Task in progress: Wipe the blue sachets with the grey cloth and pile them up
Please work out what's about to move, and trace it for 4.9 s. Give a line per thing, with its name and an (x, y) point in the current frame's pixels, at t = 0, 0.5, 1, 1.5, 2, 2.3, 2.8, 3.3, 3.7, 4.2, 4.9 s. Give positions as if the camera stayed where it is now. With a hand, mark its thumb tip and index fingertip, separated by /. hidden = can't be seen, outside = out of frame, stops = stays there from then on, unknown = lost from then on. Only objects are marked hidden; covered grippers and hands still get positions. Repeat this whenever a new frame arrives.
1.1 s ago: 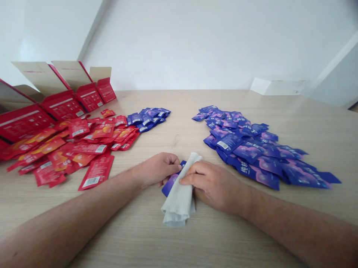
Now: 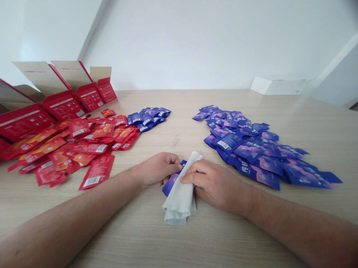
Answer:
grey cloth: (181, 194) (183, 181) (181, 192) (182, 186) (183, 184) (184, 181) (181, 191) (183, 184) (183, 182) (181, 188) (182, 186)
right hand: (196, 183)/(182, 182) (198, 177)/(184, 173) (196, 182)/(182, 180) (197, 179)/(184, 176) (197, 178)/(184, 175) (198, 176)/(185, 172) (196, 181)/(183, 179) (197, 178)/(185, 176) (198, 176)/(185, 173) (197, 179)/(184, 177) (197, 178)/(185, 176)

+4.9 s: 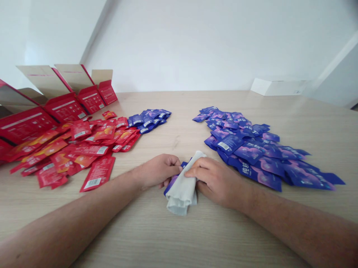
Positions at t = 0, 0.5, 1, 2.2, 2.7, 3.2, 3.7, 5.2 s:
grey cloth: (182, 188) (182, 187) (184, 184) (182, 191) (185, 182) (182, 191) (182, 190) (197, 156)
blue sachet: (171, 184) (170, 184) (170, 185) (171, 184) (171, 184) (171, 185) (171, 186) (167, 192)
right hand: (198, 180)/(185, 178) (197, 179)/(184, 176) (198, 178)/(186, 175) (197, 182)/(184, 179) (198, 177)/(187, 173) (197, 182)/(185, 179) (197, 183)/(183, 181) (204, 159)/(200, 154)

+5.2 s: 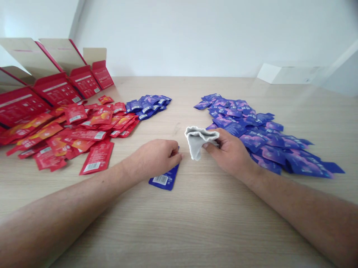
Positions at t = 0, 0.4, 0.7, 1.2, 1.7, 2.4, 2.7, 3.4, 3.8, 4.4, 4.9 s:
grey cloth: (198, 140) (195, 143) (193, 147) (176, 177) (176, 186) (178, 178) (182, 169) (179, 176) (178, 179) (176, 184) (180, 175)
blue sachet: (166, 176) (169, 172) (172, 172) (169, 171) stops
left hand: (182, 155)/(173, 158) (179, 170)/(173, 148) (180, 160)/(174, 164) (183, 156)/(180, 162) (184, 155)/(180, 161) stops
right hand: (205, 143)/(201, 138) (204, 145)/(199, 141) (202, 147)/(197, 142) (190, 171)/(179, 169) (191, 175)/(179, 173) (193, 170)/(180, 168) (196, 166)/(182, 161) (193, 171)/(181, 168) (194, 171)/(181, 168) (193, 173)/(180, 172) (195, 169)/(182, 166)

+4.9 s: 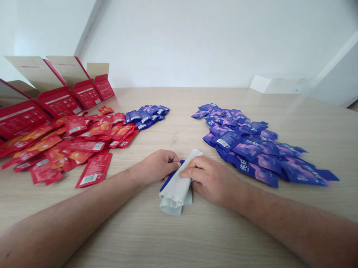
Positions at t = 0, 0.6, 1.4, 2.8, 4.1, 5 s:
grey cloth: (178, 187) (176, 192) (176, 193) (179, 184) (176, 192) (183, 179)
blue sachet: (168, 181) (168, 181) (168, 181) (168, 181) (168, 181) (169, 192)
right hand: (193, 181)/(180, 178) (192, 183)/(179, 180) (193, 182)/(180, 181) (194, 178)/(181, 175) (191, 184)/(180, 181) (196, 175)/(184, 171)

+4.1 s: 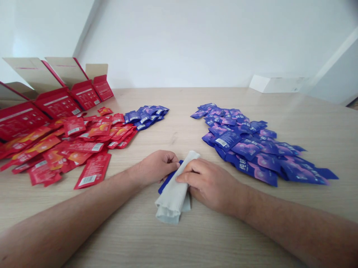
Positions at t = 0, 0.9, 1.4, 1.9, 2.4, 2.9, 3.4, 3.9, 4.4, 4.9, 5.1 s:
grey cloth: (174, 193) (181, 179) (181, 175) (185, 174) (195, 176) (202, 181) (203, 181) (197, 177) (192, 178) (183, 169) (179, 185)
blue sachet: (167, 181) (167, 192) (145, 134) hidden hidden hidden hidden hidden hidden hidden hidden
blue sachet: hidden hidden hidden hidden hidden hidden (240, 132) (199, 128) (167, 153) (177, 186) (171, 174)
left hand: (180, 166)/(177, 171) (181, 167)/(177, 172) (146, 124)/(141, 129) unknown
right hand: (189, 184)/(178, 181) (194, 175)/(182, 172) (199, 170)/(185, 164) (202, 168)/(189, 163) (212, 169)/(200, 164) (215, 169)/(208, 162) (217, 169)/(208, 163) (211, 168)/(201, 163) (201, 167)/(190, 166) (194, 167)/(184, 162) (193, 175)/(181, 173)

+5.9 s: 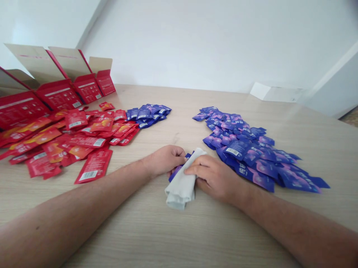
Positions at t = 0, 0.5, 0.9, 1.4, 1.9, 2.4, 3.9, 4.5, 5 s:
grey cloth: (182, 183) (184, 177) (184, 180) (181, 196) (185, 180) (184, 185) (184, 190) (187, 179) (184, 188)

